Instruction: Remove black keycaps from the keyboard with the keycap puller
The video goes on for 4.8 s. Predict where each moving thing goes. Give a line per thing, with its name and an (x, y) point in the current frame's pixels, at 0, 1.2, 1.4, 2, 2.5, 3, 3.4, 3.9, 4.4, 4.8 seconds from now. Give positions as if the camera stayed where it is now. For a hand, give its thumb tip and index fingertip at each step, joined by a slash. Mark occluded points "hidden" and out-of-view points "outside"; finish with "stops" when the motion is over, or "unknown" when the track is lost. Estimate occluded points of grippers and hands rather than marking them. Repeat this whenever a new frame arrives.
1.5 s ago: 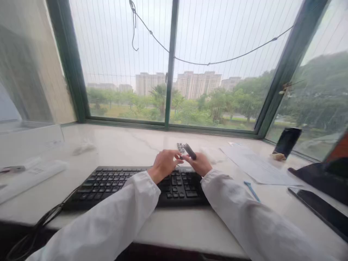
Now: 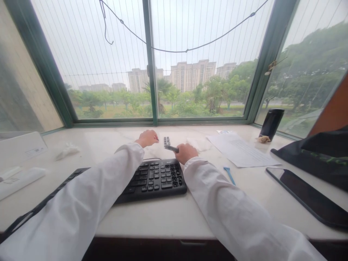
dark gray keycap puller: (172, 149) (171, 150) (171, 149) (179, 139) (181, 139) (180, 142) (181, 142) (183, 143) (183, 143) (179, 142)
left hand: (159, 142)/(157, 141) (162, 139)/(160, 135) (162, 137)/(161, 134) (166, 157)/(165, 159) (167, 169)/(168, 168) (166, 167)/(167, 168) (166, 170)/(168, 169) stops
right hand: (175, 151)/(178, 153) (176, 153)/(178, 153) (176, 152)/(178, 153) (175, 139)/(176, 149) (172, 138)/(177, 150) (171, 139)/(175, 152) (172, 140)/(175, 153) (174, 140)/(177, 152) (173, 139)/(177, 152) (169, 141)/(174, 153)

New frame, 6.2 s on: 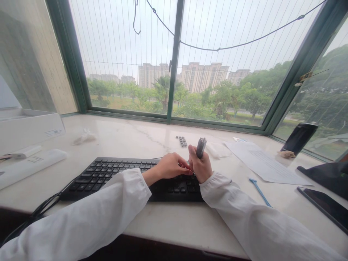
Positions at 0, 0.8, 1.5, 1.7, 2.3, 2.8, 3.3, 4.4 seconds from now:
dark gray keycap puller: (201, 149) (197, 157) (191, 149) (191, 150) (192, 149) (193, 148) (191, 149) (196, 147)
left hand: (192, 173)/(189, 172) (190, 171)/(185, 172) (185, 153)/(183, 153) (184, 154)/(183, 153) (186, 156)/(187, 153) (189, 158)/(183, 154) (188, 159)/(183, 154) (182, 155)/(181, 153)
right hand: (189, 146)/(191, 160) (183, 154)/(189, 166) (184, 151)/(189, 158) (185, 150)/(189, 157) (185, 151)/(187, 158) (186, 150)/(187, 157) (184, 152)/(185, 159) (195, 148)/(196, 153)

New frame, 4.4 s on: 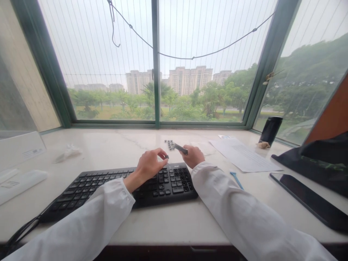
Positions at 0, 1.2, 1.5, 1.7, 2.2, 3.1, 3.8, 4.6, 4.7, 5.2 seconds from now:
dark gray keycap puller: (181, 149) (180, 153) (180, 154) (179, 154) (179, 155) (182, 147) (191, 145) (191, 148) stops
black keycap: (167, 157) (166, 141) (166, 141) (166, 141) (166, 141) hidden (164, 143) stops
left hand: (167, 159)/(167, 157) (165, 143)/(165, 142) (165, 143)/(165, 142) (165, 144)/(164, 142) (165, 143)/(165, 142) (171, 145)/(170, 146) (176, 173)/(175, 175) (176, 171)/(174, 171) (176, 171)/(174, 171) (175, 168)/(171, 170)
right hand: (180, 150)/(182, 154) (187, 157)/(187, 156) (186, 157)/(186, 156) (186, 158)/(186, 157) (185, 158)/(186, 157) (183, 150)/(184, 155) (180, 142)/(184, 156) (186, 140)/(184, 153) (186, 140)/(184, 152) (184, 142)/(181, 151)

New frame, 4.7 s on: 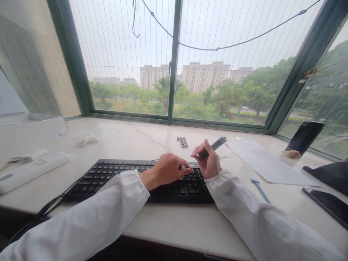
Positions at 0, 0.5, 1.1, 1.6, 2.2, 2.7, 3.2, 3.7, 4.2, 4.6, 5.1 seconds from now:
dark gray keycap puller: (212, 148) (211, 149) (210, 143) (207, 147) (208, 147) (206, 148) (206, 148) (202, 152) (202, 154) (211, 147) (195, 148)
black keycap: hidden hidden hidden (194, 176) (194, 176) (194, 176) (194, 176) hidden hidden hidden (184, 152)
left hand: (192, 171)/(189, 171) (191, 167)/(185, 168) (194, 180)/(192, 175) (193, 182)/(191, 176) (193, 181)/(192, 176) (193, 180)/(191, 176) (192, 180)/(192, 176) (195, 181)/(190, 177) (194, 180)/(191, 177) (194, 172)/(191, 172) (185, 153)/(182, 154)
right hand: (206, 138)/(202, 152) (204, 140)/(200, 150) (197, 140)/(206, 156) (194, 146)/(202, 160) (195, 146)/(202, 159) (194, 147)/(202, 158) (193, 148)/(201, 160) (189, 150)/(194, 166) (188, 153)/(194, 169) (197, 144)/(203, 160) (186, 151)/(187, 156)

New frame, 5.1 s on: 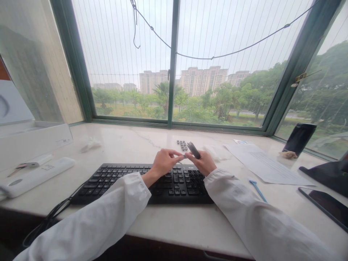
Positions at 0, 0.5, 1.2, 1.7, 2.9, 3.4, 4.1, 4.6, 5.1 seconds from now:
black keycap: (184, 155) (183, 158) (177, 161) (174, 162) (181, 154) stops
left hand: (185, 156)/(182, 157) (185, 159)/(181, 157) (170, 157)/(171, 155) (170, 163)/(175, 164) (182, 152)/(184, 153) (182, 153)/(182, 154) (183, 156)/(183, 154) stops

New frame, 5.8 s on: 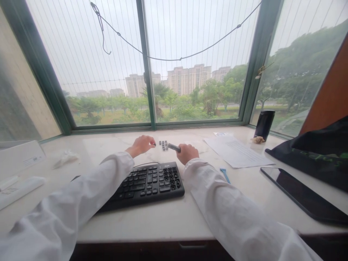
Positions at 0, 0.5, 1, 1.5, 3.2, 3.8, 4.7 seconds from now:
dark gray keycap puller: (175, 148) (177, 147) (176, 147) (176, 148) hidden (181, 144) (177, 146)
left hand: (155, 146)/(155, 145) (160, 145)/(160, 144) (160, 146)/(160, 145) (161, 146)/(160, 145) (166, 194)/(170, 156) (163, 175)/(164, 171) (162, 175)/(165, 172)

